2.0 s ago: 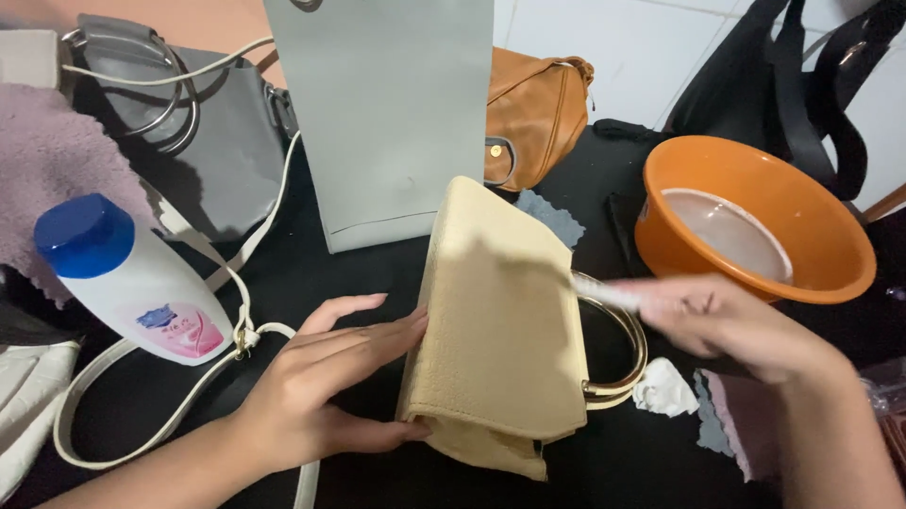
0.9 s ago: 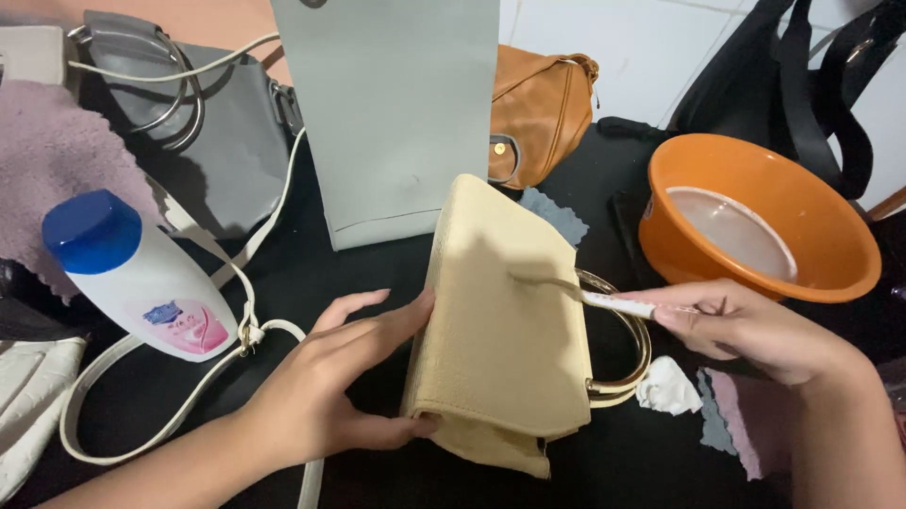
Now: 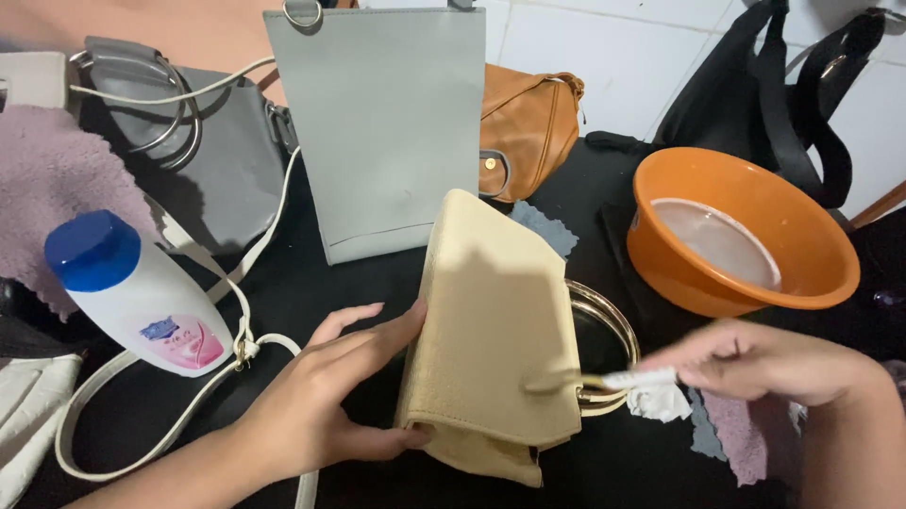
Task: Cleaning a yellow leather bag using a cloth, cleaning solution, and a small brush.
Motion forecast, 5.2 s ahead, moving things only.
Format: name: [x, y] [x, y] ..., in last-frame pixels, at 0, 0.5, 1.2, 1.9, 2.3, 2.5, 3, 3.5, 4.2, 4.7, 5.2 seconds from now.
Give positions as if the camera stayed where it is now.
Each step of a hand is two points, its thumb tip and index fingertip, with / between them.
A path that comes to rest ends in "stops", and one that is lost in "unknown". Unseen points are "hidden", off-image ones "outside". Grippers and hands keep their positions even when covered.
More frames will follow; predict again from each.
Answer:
white-handled toothbrush: [630, 379] [597, 319] [603, 331] [548, 265] [547, 257] [576, 221] [553, 291] [576, 295] [601, 307] [580, 351] [614, 356]
right hand: [676, 366]/[621, 357] [612, 324]/[572, 300] [639, 343]/[592, 320] [589, 292]/[577, 279] [585, 278]/[550, 259] [613, 264]/[587, 234] [585, 310]/[551, 290] [617, 300]/[582, 279] [647, 329]/[599, 315] [628, 358]/[584, 355] [659, 358]/[620, 363]

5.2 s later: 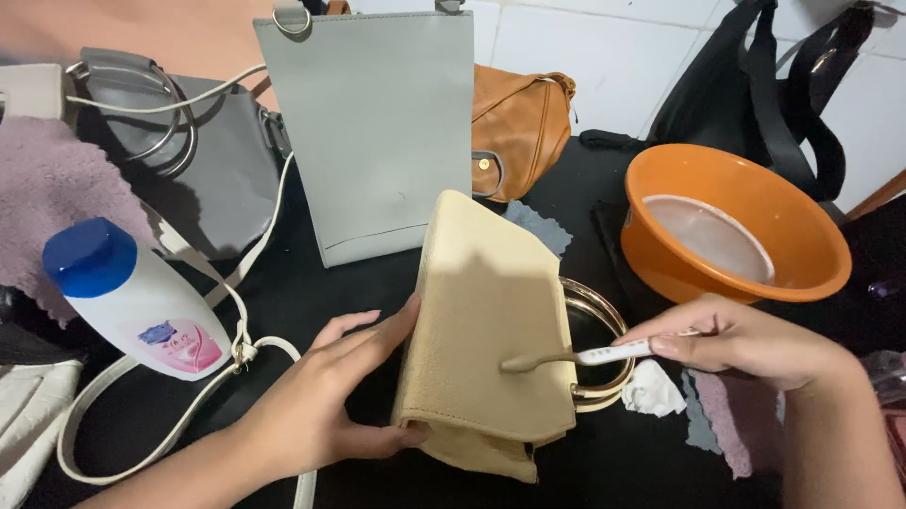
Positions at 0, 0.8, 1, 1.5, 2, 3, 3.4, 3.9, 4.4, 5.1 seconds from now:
white-handled toothbrush: [609, 353] [553, 281] [590, 362] [569, 257] [591, 258] [580, 304] [605, 313] [590, 315] [594, 321] [574, 296]
right hand: [653, 354]/[615, 360] [594, 302]/[562, 288] [634, 357]/[594, 355] [605, 274]/[584, 257] [609, 269]/[615, 267] [600, 303]/[603, 326] [650, 281]/[610, 306] [639, 281]/[602, 320] [605, 314]/[623, 335] [605, 288]/[577, 305]

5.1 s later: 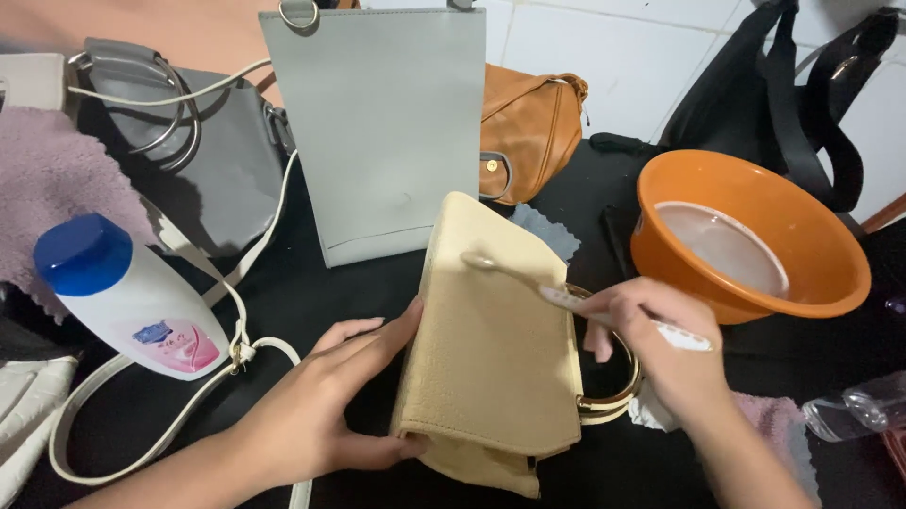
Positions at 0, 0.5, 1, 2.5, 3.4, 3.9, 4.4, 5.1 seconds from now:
white-handled toothbrush: [580, 305] [604, 324] [631, 311] [595, 294] [555, 344] [557, 323] [573, 311] [581, 333]
left hand: [422, 452]/[427, 310] [421, 455]/[424, 310] [421, 454]/[425, 311] [421, 454]/[426, 310] [419, 454]/[424, 310] [419, 461]/[422, 320] stops
right hand: [614, 298]/[583, 314] [638, 296]/[603, 324] [662, 274]/[629, 301] [628, 276]/[602, 303] [581, 329]/[578, 357] [582, 322]/[587, 356] [601, 308]/[603, 349] [615, 311]/[602, 343]

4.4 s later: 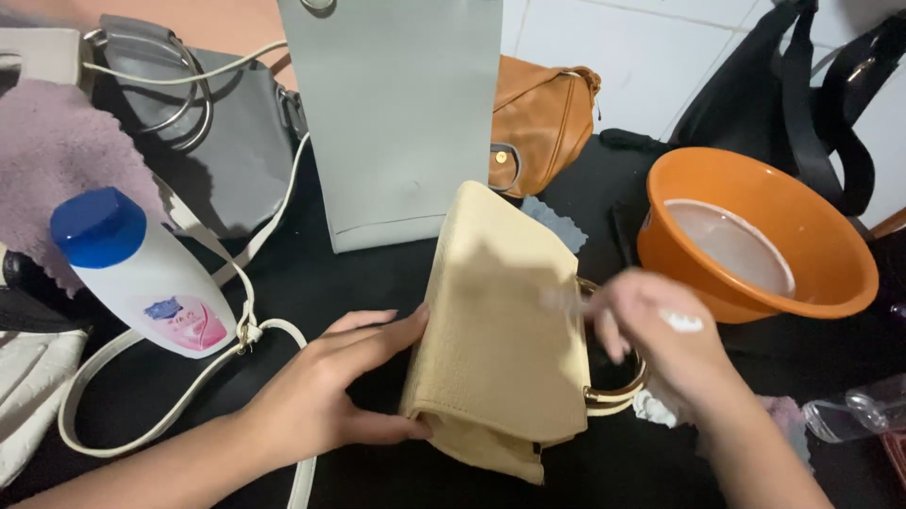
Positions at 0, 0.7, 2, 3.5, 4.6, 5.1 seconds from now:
white-handled toothbrush: [580, 303] [588, 325] [619, 362] [578, 362] [587, 359] [592, 377]
right hand: [609, 300]/[609, 341] [623, 304]/[609, 336] [631, 318]/[635, 358] [602, 343]/[597, 363] [610, 325]/[605, 360] [613, 330]/[612, 369]

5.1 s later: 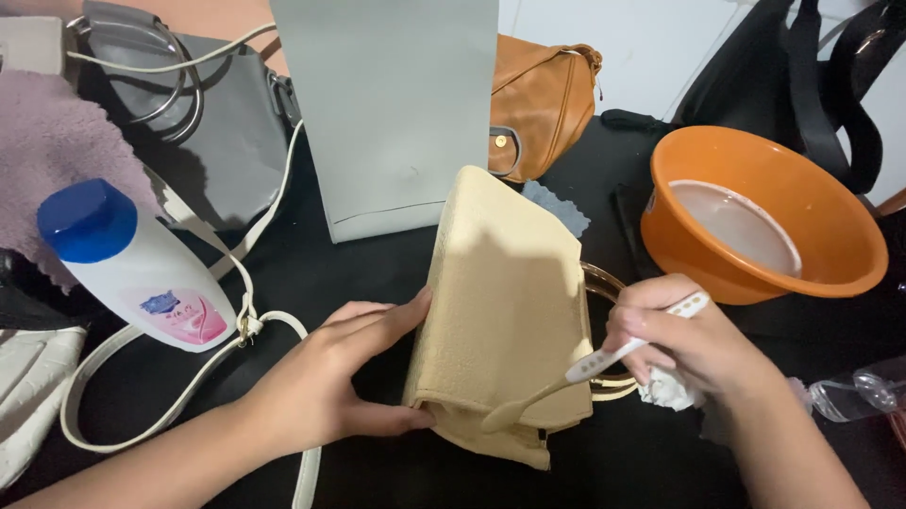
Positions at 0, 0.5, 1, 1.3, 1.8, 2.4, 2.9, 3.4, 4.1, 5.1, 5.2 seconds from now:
white-handled toothbrush: [597, 362] [619, 346] [611, 350] [615, 359] [622, 355] [605, 320] [593, 263] [597, 245] [563, 318] [572, 239] [573, 247]
left hand: [428, 429]/[432, 294] [427, 429]/[432, 293] [427, 427]/[433, 294] [427, 428]/[432, 294] [429, 429]/[432, 295] [427, 428]/[428, 302] [426, 423]/[428, 311] [406, 407]/[430, 299] stops
right hand: [619, 314]/[618, 353] [642, 308]/[629, 340] [640, 314]/[622, 344] [634, 321]/[620, 351] [647, 319]/[627, 346] [638, 280]/[617, 314] [635, 243]/[595, 273] [636, 232]/[606, 280] [602, 297]/[581, 325] [614, 226]/[573, 235] [613, 232]/[571, 241]

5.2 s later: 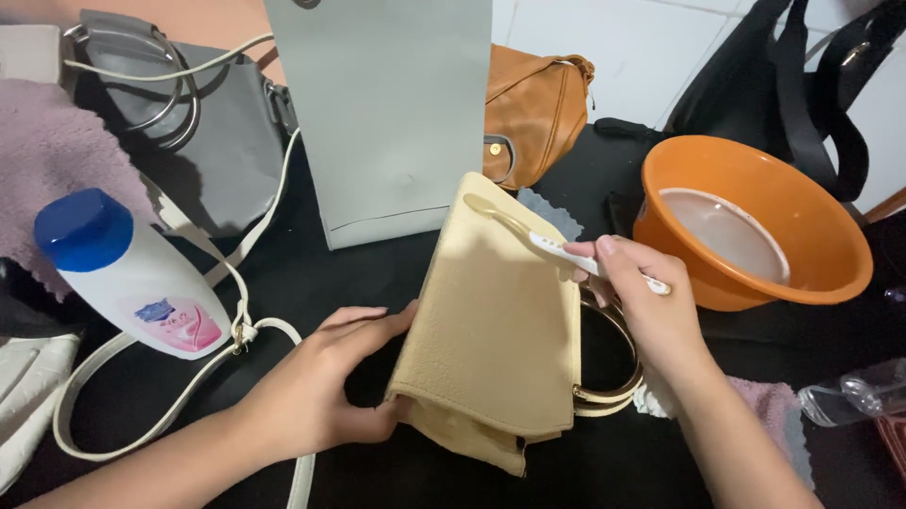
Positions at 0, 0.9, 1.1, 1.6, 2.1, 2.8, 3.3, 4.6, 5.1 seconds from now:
white-handled toothbrush: [563, 253] [569, 287] [587, 244] [562, 310] [585, 256] [566, 324] [577, 335] [592, 342] [611, 300]
right hand: [601, 238]/[561, 247] [632, 274]/[599, 302] [630, 230]/[591, 241] [592, 287]/[577, 325] [621, 246]/[596, 286] [606, 296]/[584, 340] [608, 303]/[588, 346] [620, 296]/[601, 330] [645, 267]/[623, 303]

